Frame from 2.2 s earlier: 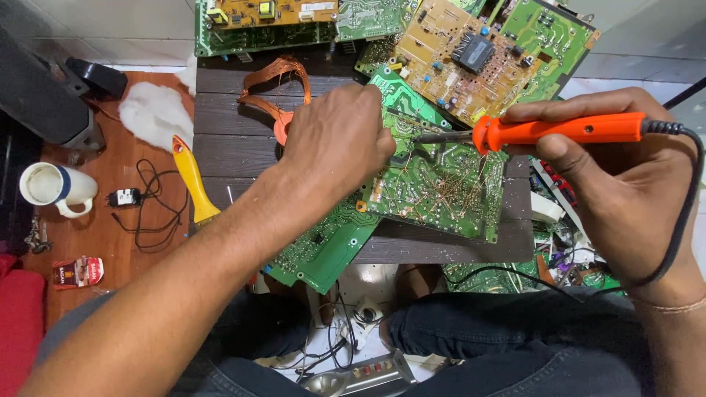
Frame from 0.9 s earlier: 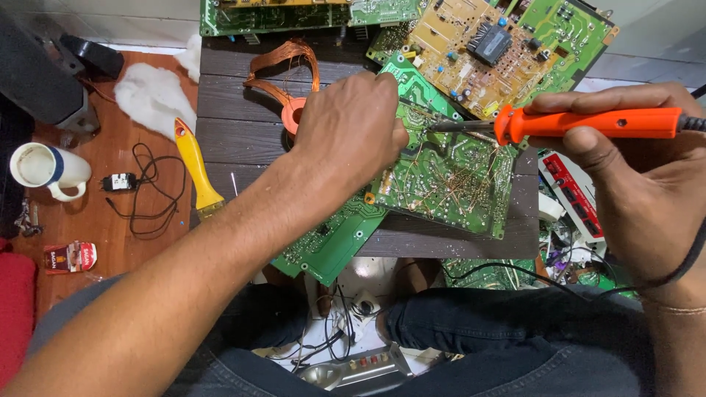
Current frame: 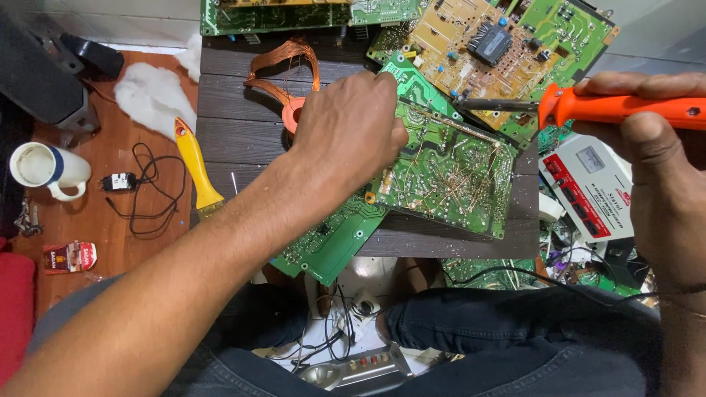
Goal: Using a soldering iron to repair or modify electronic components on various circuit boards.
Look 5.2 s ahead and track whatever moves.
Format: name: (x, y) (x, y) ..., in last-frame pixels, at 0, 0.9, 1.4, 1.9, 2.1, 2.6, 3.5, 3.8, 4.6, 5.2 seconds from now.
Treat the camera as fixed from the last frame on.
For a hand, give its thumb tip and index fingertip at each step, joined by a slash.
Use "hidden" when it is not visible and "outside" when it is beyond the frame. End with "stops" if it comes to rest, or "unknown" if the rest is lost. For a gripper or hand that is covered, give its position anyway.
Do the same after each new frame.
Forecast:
orange soldering iron: (607, 109) (681, 89) (703, 89) (702, 90) (698, 90) (683, 90) (632, 100) (634, 99) (609, 89) (590, 84)
left hand: (388, 121)/(373, 116) (386, 116)/(373, 125) (386, 115)/(375, 124) (391, 122)/(373, 121) (376, 125)/(370, 123) (368, 110)/(354, 98) (367, 118)/(367, 105) (365, 116)/(357, 106) (234, 108)/(222, 104) (290, 146)/(311, 135)
right hand: (636, 113)/(629, 88) outside outside outside outside outside (644, 99)/(665, 81) (654, 98)/(675, 80) (633, 86)/(602, 60) (609, 82)/(602, 54)

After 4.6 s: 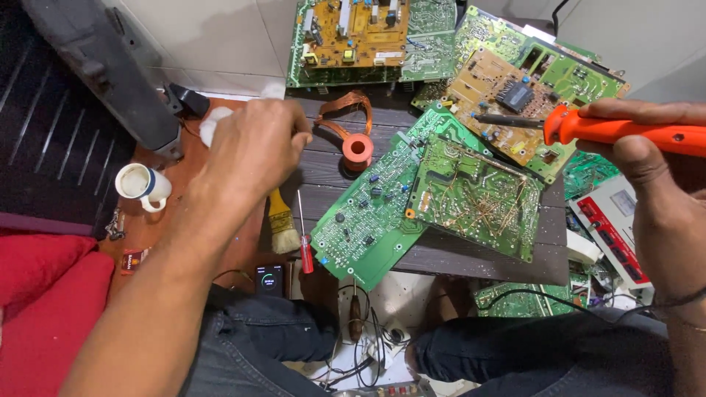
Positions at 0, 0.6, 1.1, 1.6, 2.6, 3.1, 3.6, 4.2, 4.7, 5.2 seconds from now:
orange soldering iron: (606, 130) (591, 127) (602, 130) (622, 131) (608, 130) (616, 137) (608, 141) (600, 140) (600, 138) (595, 136)
left hand: (310, 140)/(302, 137) (347, 172)/(363, 165) (402, 159)/(390, 145) (383, 173)/(375, 168) (396, 183)/(401, 176) (418, 158)/(428, 149) (412, 152)/(408, 158) (418, 150)/(410, 145) (419, 146)/(406, 150) (389, 137)/(401, 147)
right hand: (621, 127)/(601, 110) (603, 125)/(599, 106) (614, 125)/(595, 109) (633, 125)/(640, 111) (620, 126)/(620, 113) (630, 135)/(627, 124) (620, 134)/(616, 127) (610, 134)/(607, 127) (608, 132)/(605, 126) (614, 129)/(605, 127)

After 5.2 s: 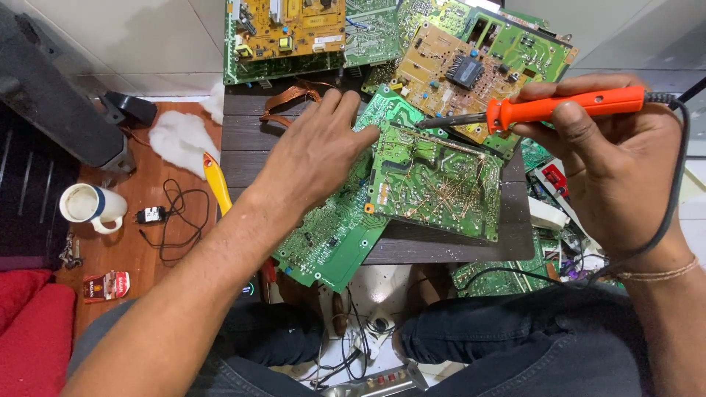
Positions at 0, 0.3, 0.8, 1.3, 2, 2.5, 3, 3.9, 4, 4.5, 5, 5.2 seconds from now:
orange soldering iron: (541, 109) (525, 111) (514, 114) (508, 114) (506, 116) stops
left hand: (337, 129)/(352, 138) (340, 134)/(355, 139) (343, 134)/(351, 141) (343, 136)/(351, 143) (350, 141)/(356, 142) (353, 143)/(355, 144) (355, 144)/(354, 142) (361, 145)/(350, 150) (362, 144)/(351, 152) (357, 144)/(361, 135) stops
right hand: (557, 101)/(550, 99) (547, 106)/(543, 97) (535, 110)/(529, 100) (528, 110)/(526, 100) (524, 111)/(518, 100) stops

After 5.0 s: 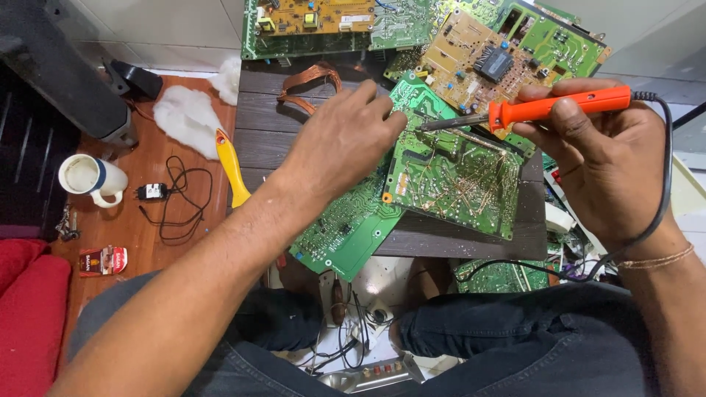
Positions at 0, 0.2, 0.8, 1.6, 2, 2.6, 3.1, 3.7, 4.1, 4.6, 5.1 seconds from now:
left hand: (379, 127)/(382, 125) (380, 124)/(376, 134) (378, 122)/(384, 130) (388, 124)/(387, 128) (387, 122)/(384, 129) (390, 127)/(381, 133) (383, 125)/(388, 128) (375, 130)/(390, 129) (379, 128)/(401, 121) stops

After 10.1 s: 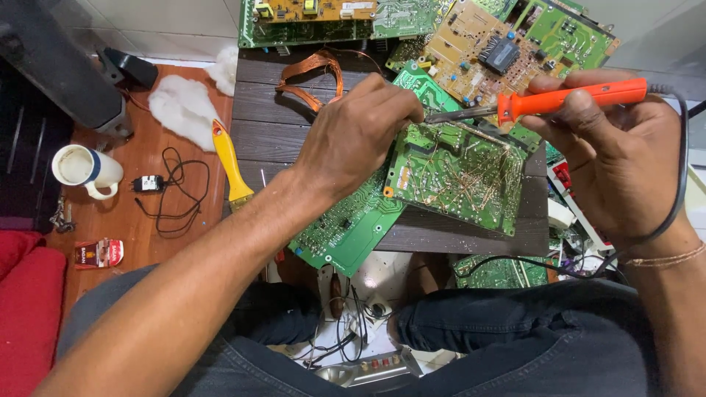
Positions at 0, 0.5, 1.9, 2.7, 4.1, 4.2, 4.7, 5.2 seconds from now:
left hand: (402, 115)/(411, 115) (406, 114)/(412, 115) (389, 115)/(392, 116) (387, 117)/(395, 121) (393, 120)/(397, 116) stops
right hand: (570, 97)/(567, 86) (568, 100)/(563, 87) (569, 102)/(564, 87) (568, 102)/(563, 89) (549, 110)/(557, 93) (551, 112)/(559, 93) (554, 109)/(559, 93) (557, 105)/(559, 90)

